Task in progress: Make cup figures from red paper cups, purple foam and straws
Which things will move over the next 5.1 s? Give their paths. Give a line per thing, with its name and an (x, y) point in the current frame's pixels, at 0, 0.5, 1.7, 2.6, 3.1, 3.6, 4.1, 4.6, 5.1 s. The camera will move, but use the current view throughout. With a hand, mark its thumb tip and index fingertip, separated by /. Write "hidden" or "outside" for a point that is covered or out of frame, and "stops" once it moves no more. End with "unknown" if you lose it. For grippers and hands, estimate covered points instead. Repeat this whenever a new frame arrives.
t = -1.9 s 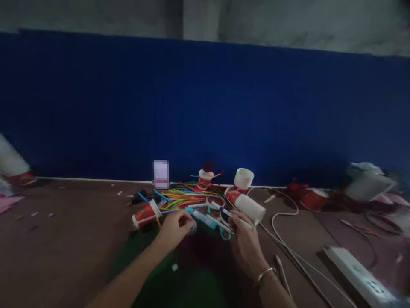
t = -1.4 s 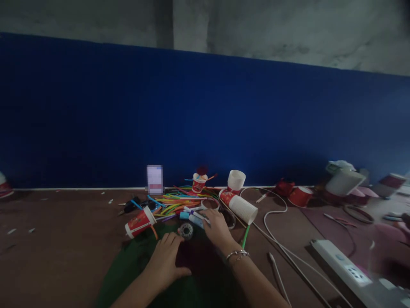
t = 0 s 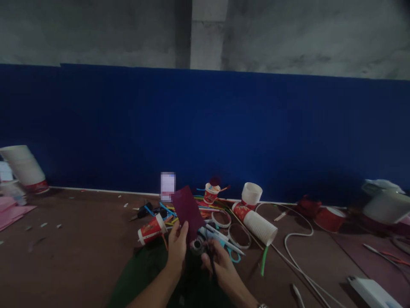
purple foam sheet: (188, 211) (193, 216) (200, 219) (205, 223) (206, 224) (205, 224) (210, 228) (212, 231) (212, 235)
black-handled scissors: (210, 252) (213, 252) (215, 244) (220, 243) stops
left hand: (188, 222)/(186, 218) (197, 229)/(197, 228) (202, 230)/(203, 224) (207, 235)/(208, 228) (208, 236)/(208, 230) (208, 235)/(207, 230) (211, 239)/(214, 234) (214, 244)/(218, 238) (217, 247)/(219, 245)
right hand: (201, 253)/(201, 247) (204, 252)/(202, 253) (209, 251)/(210, 252) (217, 254)/(215, 253) (213, 255)/(211, 254) (214, 253)/(217, 250) (214, 258)/(211, 252) (214, 257)/(211, 256) (209, 257)/(205, 252)

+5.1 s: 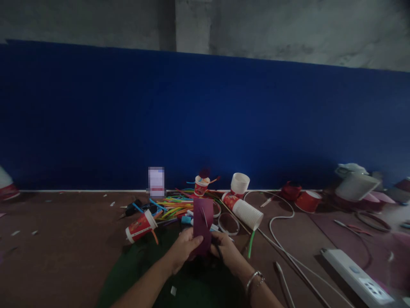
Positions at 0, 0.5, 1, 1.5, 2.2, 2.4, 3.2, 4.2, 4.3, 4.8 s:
purple foam sheet: (202, 226) (200, 235) (203, 237) (206, 239) (215, 242) (215, 241) (214, 251) (199, 271) (198, 273) (198, 262)
black-handled scissors: (211, 234) (207, 234) (205, 231) (205, 230) (204, 226) (202, 223) (208, 231) (215, 229) (214, 232) (217, 226)
curved purple foam offcut: hidden hidden hidden hidden hidden hidden (218, 225) (220, 216) stops
left hand: (207, 237)/(210, 234) (196, 223)/(195, 229) (199, 227)/(199, 229) (202, 227)/(200, 233) stops
right hand: (200, 246)/(197, 242) (200, 254)/(198, 250) (201, 250)/(199, 245) (202, 248)/(200, 245) (200, 247)/(203, 255) (202, 247)/(203, 256) (206, 244)/(204, 245) (207, 239)/(206, 230) (204, 243)/(205, 231) (207, 231)/(209, 224)

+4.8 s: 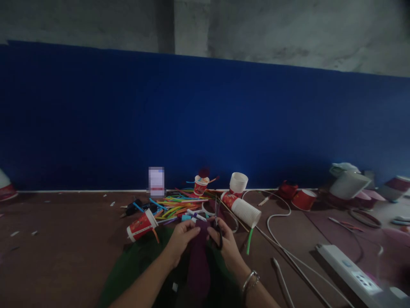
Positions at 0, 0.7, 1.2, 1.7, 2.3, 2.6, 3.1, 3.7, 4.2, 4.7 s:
purple foam sheet: (199, 258) (203, 252) (203, 251) (187, 261) (167, 224) (170, 226) (170, 225) (170, 224) (170, 222) (170, 218)
black-handled scissors: (217, 224) (205, 230) (204, 228) (214, 227) (200, 228) (199, 232) stops
left hand: (202, 228)/(198, 231) (195, 221)/(192, 229) (195, 220)/(191, 228) (202, 228)/(200, 236) (186, 216)/(190, 224) (190, 219)/(193, 229) (190, 219)/(193, 226) (190, 218)/(192, 224) (190, 216)/(193, 221) (189, 215)/(191, 221)
right hand: (207, 229)/(209, 223) (198, 245)/(198, 239) (197, 242)/(199, 241) (209, 230)/(211, 235) (190, 232)/(190, 235) (190, 238)/(191, 239) (189, 239)/(192, 241) (190, 236)/(194, 243) stops

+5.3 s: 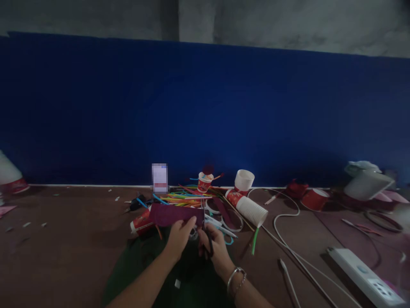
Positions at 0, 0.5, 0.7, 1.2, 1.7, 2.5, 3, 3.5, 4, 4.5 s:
purple foam sheet: (176, 215) (174, 216) (174, 216) (175, 215) (174, 213) (175, 206) (182, 206) (214, 203) (188, 184) (205, 199)
black-handled scissors: (205, 229) (203, 233) (203, 233) (203, 232) (203, 232) (202, 230) (216, 222) (217, 227) (198, 231) (199, 231)
left hand: (196, 216)/(194, 229) (194, 214)/(194, 222) (194, 214)/(196, 223) (195, 215)/(196, 226) (195, 214)/(195, 223) (192, 212)/(188, 219) (197, 221)/(195, 225) (202, 225)/(198, 227) (183, 205)/(182, 207) (191, 214)/(186, 219)
right hand: (196, 230)/(198, 236) (192, 234)/(194, 238) (193, 234)/(195, 237) (193, 233)/(196, 238) (193, 232)/(197, 238) (191, 232)/(196, 239) (206, 222)/(206, 224) (207, 222)/(210, 228) (192, 238)/(193, 239) (192, 239)/(192, 242)

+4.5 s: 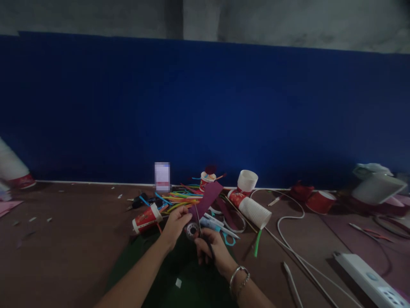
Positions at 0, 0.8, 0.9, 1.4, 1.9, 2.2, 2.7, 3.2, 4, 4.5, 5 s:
purple foam sheet: (207, 199) (207, 199) (206, 199) (207, 201) (210, 203) (211, 204) (211, 210) (211, 215) (217, 215) (205, 218) (176, 206)
black-handled scissors: (201, 231) (201, 232) (201, 232) (200, 233) (201, 233) (200, 233) (199, 235) (198, 236) (222, 227) (215, 226) (209, 231)
left hand: (192, 214)/(188, 219) (192, 215)/(187, 218) (191, 215)/(186, 217) (190, 216)/(186, 216) (192, 216)/(188, 219) (191, 217)/(186, 218) (189, 219)/(185, 218) (187, 221)/(184, 220) (199, 229)/(193, 227) (197, 254)/(199, 243) (192, 207)/(189, 216)
right hand: (193, 239)/(194, 242) (193, 237)/(195, 242) (193, 237)/(195, 242) (192, 237)/(194, 244) (193, 239)/(195, 243) (193, 239)/(195, 244) (191, 242)/(194, 247) (190, 244)/(193, 249) (211, 224)/(215, 219) (203, 231)/(207, 222) (199, 233)/(199, 226)

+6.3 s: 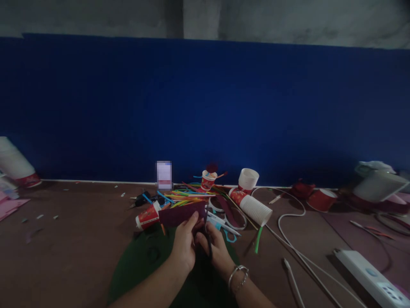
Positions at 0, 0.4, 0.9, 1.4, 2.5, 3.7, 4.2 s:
purple foam sheet: (182, 214) (181, 214) (181, 213) (181, 212) (183, 206) (208, 200) (205, 189)
black-handled scissors: (206, 230) (206, 230) (206, 229) (206, 229) (207, 228) (218, 221) (216, 222)
left hand: (198, 212)/(199, 218) (198, 213)/(199, 217) (197, 211)/(198, 216) (198, 211)/(198, 216) (199, 210)/(196, 219) (207, 222)/(206, 217) (197, 208)/(194, 212)
right hand: (197, 233)/(197, 232) (197, 234)/(199, 235) (197, 231)/(198, 233) (195, 233)/(199, 236) (197, 230)/(200, 232) (210, 219)/(212, 224) (206, 223)/(206, 225)

